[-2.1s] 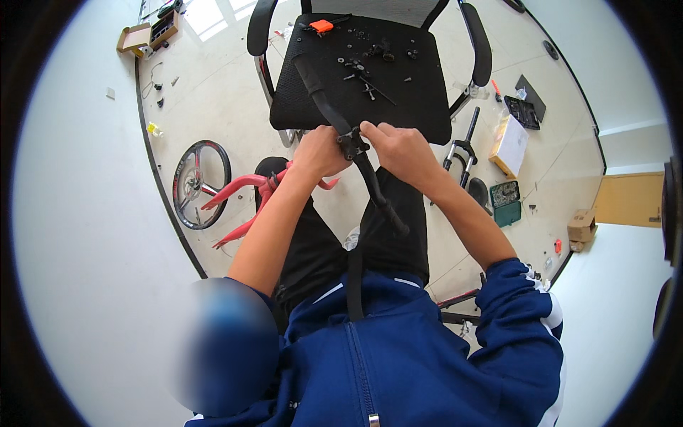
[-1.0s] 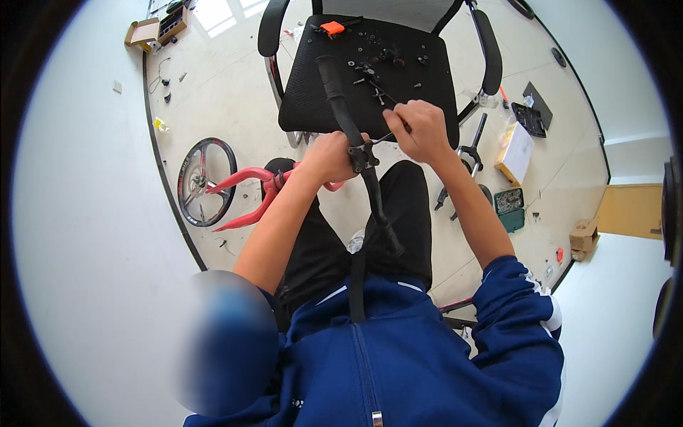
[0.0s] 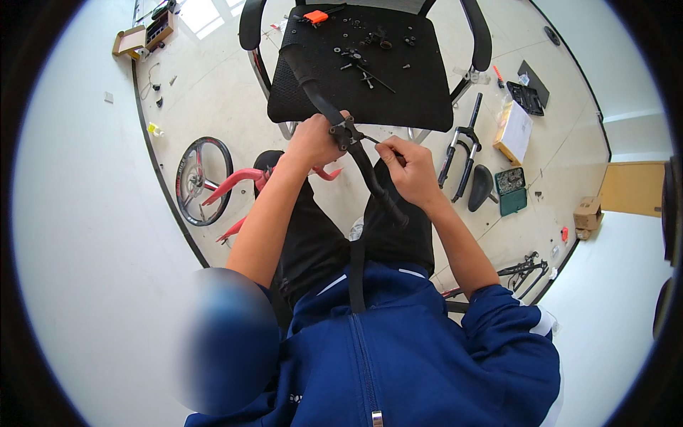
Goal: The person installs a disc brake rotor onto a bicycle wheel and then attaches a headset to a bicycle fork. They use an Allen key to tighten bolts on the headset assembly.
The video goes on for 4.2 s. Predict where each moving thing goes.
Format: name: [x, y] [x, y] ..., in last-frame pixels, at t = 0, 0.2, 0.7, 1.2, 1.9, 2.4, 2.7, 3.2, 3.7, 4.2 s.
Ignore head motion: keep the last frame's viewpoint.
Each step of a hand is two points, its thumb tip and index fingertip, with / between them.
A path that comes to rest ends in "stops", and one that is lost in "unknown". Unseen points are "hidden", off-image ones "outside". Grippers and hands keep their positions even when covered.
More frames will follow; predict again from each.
black handlebar with red bicycle fork assembly: [345, 135] [345, 133] [338, 126] [325, 121] [311, 118] [314, 122] [325, 124] [372, 175] [346, 135] [342, 137]
black L-shaped Allen key: [380, 144] [379, 143] [369, 122] [350, 114] [332, 102] [334, 106] [344, 107] [354, 102] [366, 95] [371, 132]
left hand: [346, 142]/[343, 128] [346, 140]/[343, 126] [338, 134]/[338, 122] [328, 127]/[328, 117] [320, 124]/[316, 115] [328, 131]/[324, 120] [330, 130]/[331, 124] [374, 187]/[374, 172] [344, 141]/[345, 131] [339, 143]/[335, 132]
right hand: [381, 149]/[381, 150] [378, 149]/[380, 150] [367, 126]/[383, 131] [346, 112]/[377, 122] [333, 100]/[360, 103] [337, 95]/[353, 95] [343, 96]/[358, 97] [306, 145]/[313, 129] [375, 95]/[387, 109] [379, 135]/[376, 137]

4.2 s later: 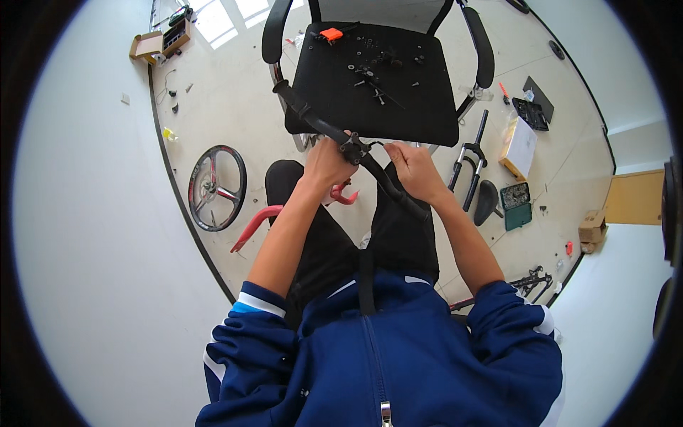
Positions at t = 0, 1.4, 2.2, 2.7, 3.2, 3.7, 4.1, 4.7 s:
black handlebar with red bicycle fork assembly: [353, 149] [364, 158] [360, 159] [351, 154] [350, 152] [353, 172] [361, 164] [361, 164]
black L-shaped Allen key: [381, 145] [386, 161] [384, 160] [376, 141] [379, 130] [374, 156] [369, 179] [406, 146]
left hand: [351, 155]/[348, 145] [360, 160]/[357, 153] [357, 163]/[354, 152] [350, 159]/[349, 150] [352, 158]/[348, 148] [357, 160]/[358, 150] [357, 162]/[353, 155] [361, 165]/[353, 160]
right hand: [388, 148]/[386, 150] [392, 162]/[397, 192] [383, 163]/[403, 178] [368, 120]/[396, 129] [375, 76]/[370, 86] [288, 166]/[299, 157] [326, 232]/[327, 217] [384, 155]/[387, 174]

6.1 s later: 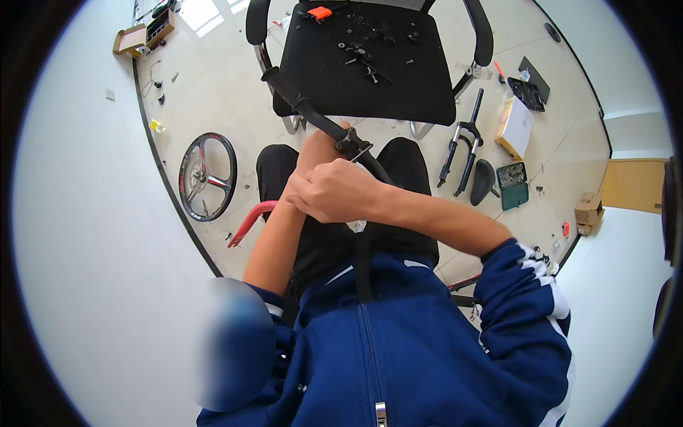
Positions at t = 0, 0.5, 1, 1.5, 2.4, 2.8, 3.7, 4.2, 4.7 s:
black L-shaped Allen key: [359, 156] [341, 170] [337, 156] [332, 187] [370, 189] [384, 166] [376, 182] [373, 170] [363, 156]
left hand: [346, 146]/[346, 137] [359, 146]/[349, 139] [356, 147]/[347, 139] [355, 150]/[348, 140] [355, 146]/[349, 137] [356, 149]/[349, 139] stops
right hand: [299, 196]/[310, 188] [378, 153]/[368, 145] [369, 163]/[363, 154] [367, 165]/[356, 164] [373, 178]/[359, 165] [402, 172]/[395, 165] [383, 218]/[385, 210] [372, 162]/[375, 166] [363, 157]/[365, 161]

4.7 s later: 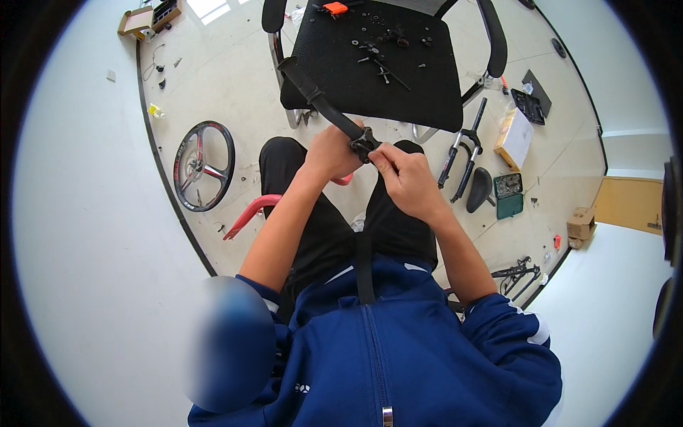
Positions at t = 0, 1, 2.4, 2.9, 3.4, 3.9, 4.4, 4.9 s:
black handlebar with red bicycle fork assembly: [363, 144] [368, 147] [362, 150] [362, 153] [363, 151] [372, 153] [381, 159] [378, 153]
black L-shaped Allen key: [374, 156] [374, 160] [398, 138] [389, 103] [395, 113] [392, 131] [396, 135] [400, 131]
left hand: [368, 149]/[357, 141] [367, 147]/[358, 143] [361, 152]/[359, 140] [365, 154]/[356, 140] [361, 160]/[355, 144] [384, 144]/[397, 119] [390, 136]/[403, 126] [385, 138]/[396, 127]
right hand: [374, 156]/[375, 161] [374, 160]/[372, 182] [405, 166]/[401, 153] [376, 125]/[377, 125] [376, 133]/[377, 129] [379, 141]/[379, 131] [392, 140]/[390, 126] [408, 135]/[400, 126]

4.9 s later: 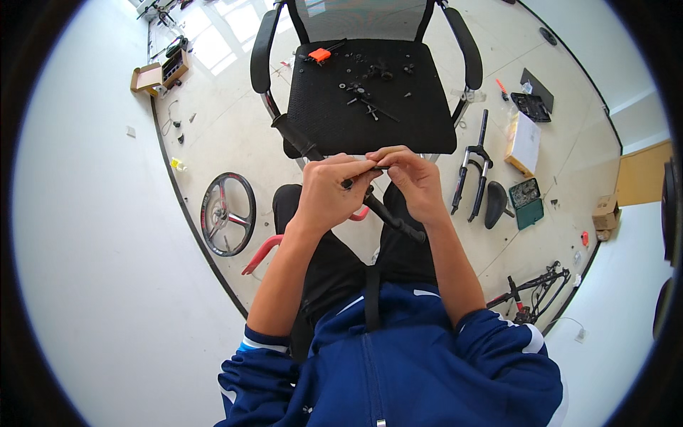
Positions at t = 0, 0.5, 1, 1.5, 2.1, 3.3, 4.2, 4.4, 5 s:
black handlebar with red bicycle fork assembly: [363, 191] [369, 193] [345, 174] [362, 187] stops
black L-shaped Allen key: [379, 168] [373, 163] [366, 171] [359, 178] [375, 158] [377, 160] [374, 162] [378, 158] [380, 165]
left hand: [368, 176]/[375, 164] [366, 169]/[368, 156] [376, 180]/[375, 179] [372, 172]/[370, 165] [363, 166]/[365, 156] [362, 172]/[368, 163] [354, 172]/[363, 163] [356, 173]/[363, 161] [359, 176]/[367, 164]
right hand: [387, 170]/[377, 163] [383, 161]/[374, 159] [393, 160]/[379, 175] [372, 173]/[365, 166] [375, 165]/[376, 142] [371, 167]/[370, 154] [377, 166]/[370, 158] [368, 168]/[372, 158] [373, 171]/[370, 160]

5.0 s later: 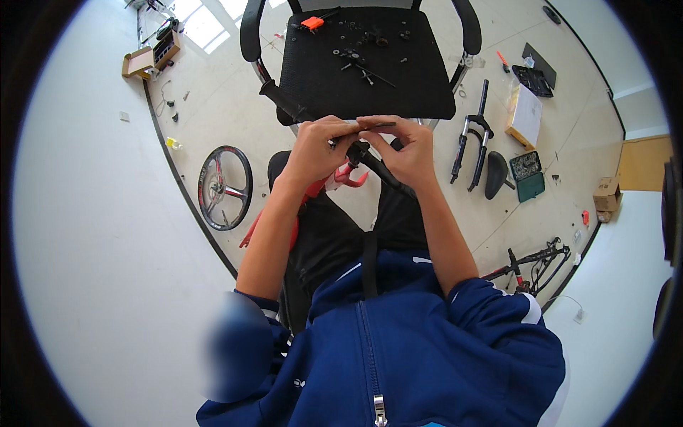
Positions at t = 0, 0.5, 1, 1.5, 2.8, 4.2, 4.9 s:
black L-shaped Allen key: [375, 127] [376, 133] [378, 128] [379, 130] [387, 138] [380, 138] [386, 135]

